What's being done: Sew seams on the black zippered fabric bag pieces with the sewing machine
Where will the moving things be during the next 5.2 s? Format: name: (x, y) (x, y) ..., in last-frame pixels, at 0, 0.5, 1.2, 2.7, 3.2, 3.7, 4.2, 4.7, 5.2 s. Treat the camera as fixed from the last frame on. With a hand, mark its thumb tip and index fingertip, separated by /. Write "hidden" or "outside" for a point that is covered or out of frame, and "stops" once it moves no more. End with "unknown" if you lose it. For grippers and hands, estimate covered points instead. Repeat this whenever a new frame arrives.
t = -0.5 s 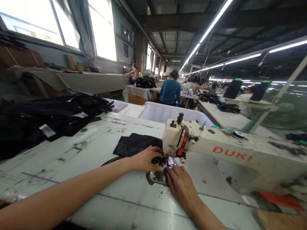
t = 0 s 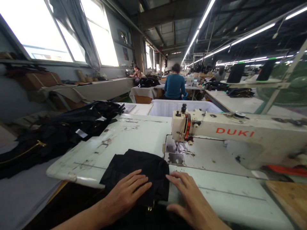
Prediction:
black zippered fabric bag piece: (138, 176) outside (165, 225) (163, 160) (160, 161) (156, 161) (156, 177) (157, 181) (160, 183)
left hand: (140, 195)/(154, 181) (131, 224)/outside (161, 201)/(160, 204) (161, 149)/(158, 139) unknown
right hand: (172, 205)/(168, 178) (167, 218)/(164, 215) (171, 200)/(170, 203) unknown

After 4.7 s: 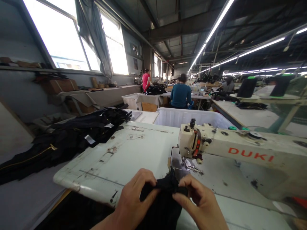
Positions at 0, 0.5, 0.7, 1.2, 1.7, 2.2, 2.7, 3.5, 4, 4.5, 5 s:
black zippered fabric bag piece: (163, 206) (167, 209) (168, 209) (167, 212) (165, 223) (163, 218) (166, 218) (172, 220) (170, 221) (174, 226) (169, 221)
left hand: (155, 187)/(154, 190) (159, 191)/(161, 188) (157, 194)/(161, 200) (154, 202)/(170, 199) (158, 218)/(168, 209) (162, 195)/(165, 191) (163, 189)/(166, 191) (164, 198)/(171, 201) (160, 196)/(166, 204) (159, 218)/(168, 218) (161, 198)/(164, 206)
right hand: (175, 195)/(180, 196) (174, 196)/(180, 200) (176, 192)/(181, 195) (171, 199)/(179, 206) (172, 208)/(180, 210) (175, 201)/(184, 208) (177, 204)/(186, 210) (181, 205)/(189, 213) (182, 207)/(200, 218) (189, 225)/(192, 214) (186, 211)/(199, 215)

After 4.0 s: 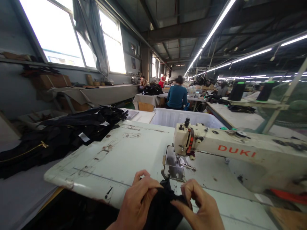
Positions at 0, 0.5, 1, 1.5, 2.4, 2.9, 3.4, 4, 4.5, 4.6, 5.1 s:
black zippered fabric bag piece: (163, 210) (167, 212) (163, 209) (140, 152) (149, 165) (148, 161) (150, 162) (152, 163) stops
left hand: (155, 188)/(161, 195) (153, 207)/(161, 205) (155, 190)/(158, 197) unknown
right hand: (174, 198)/(191, 206) (180, 211)/(183, 203) (178, 199)/(189, 203) (165, 159)/(165, 163) (178, 183)/(173, 174) unknown

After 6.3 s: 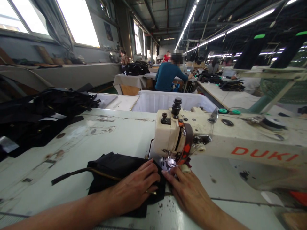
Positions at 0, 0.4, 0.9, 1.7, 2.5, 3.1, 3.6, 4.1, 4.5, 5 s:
black zippered fabric bag piece: (124, 176) (124, 176) (124, 176) (125, 176) (127, 172) (127, 172) (128, 170) (126, 169) stops
left hand: (157, 187)/(163, 183) (158, 188)/(160, 188) (158, 188)/(164, 188) (157, 188)/(165, 188) (161, 177)/(166, 177) (161, 175)/(165, 178) (159, 177)/(162, 179) (159, 176)/(164, 179) (160, 176)/(165, 175) (159, 184)/(162, 186)
right hand: (176, 184)/(163, 172) (177, 186)/(164, 173) (178, 182)/(167, 170) (170, 187)/(163, 181) (175, 178)/(165, 165) (176, 179)/(165, 165) (176, 180)/(167, 167) (176, 181)/(167, 168) (177, 181)/(168, 169) (176, 185)/(167, 175)

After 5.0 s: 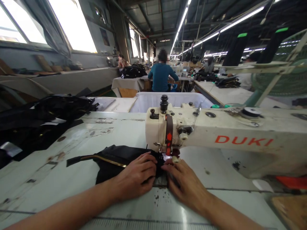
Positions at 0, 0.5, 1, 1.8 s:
black zippered fabric bag piece: (124, 164) (124, 163) (125, 164) (124, 154)
left hand: (154, 177)/(157, 179) (156, 177)/(158, 178) (155, 183)/(161, 177) (153, 167)/(159, 167)
right hand: (171, 177)/(162, 169) (167, 176)/(161, 174) (167, 181)/(162, 179) (165, 171)/(162, 162)

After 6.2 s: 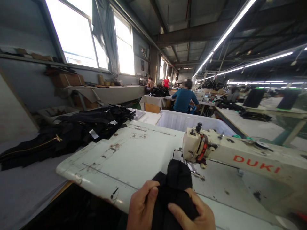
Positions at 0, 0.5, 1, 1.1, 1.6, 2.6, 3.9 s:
black zippered fabric bag piece: (172, 195) (171, 196) (166, 200) (165, 202) (142, 202) (165, 176) (163, 165)
left hand: (158, 187)/(162, 194) (162, 201)/(166, 199) (154, 190)/(154, 205) (155, 188)/(155, 202) (166, 176)/(161, 183) (185, 164)/(184, 165) (180, 181)/(183, 181)

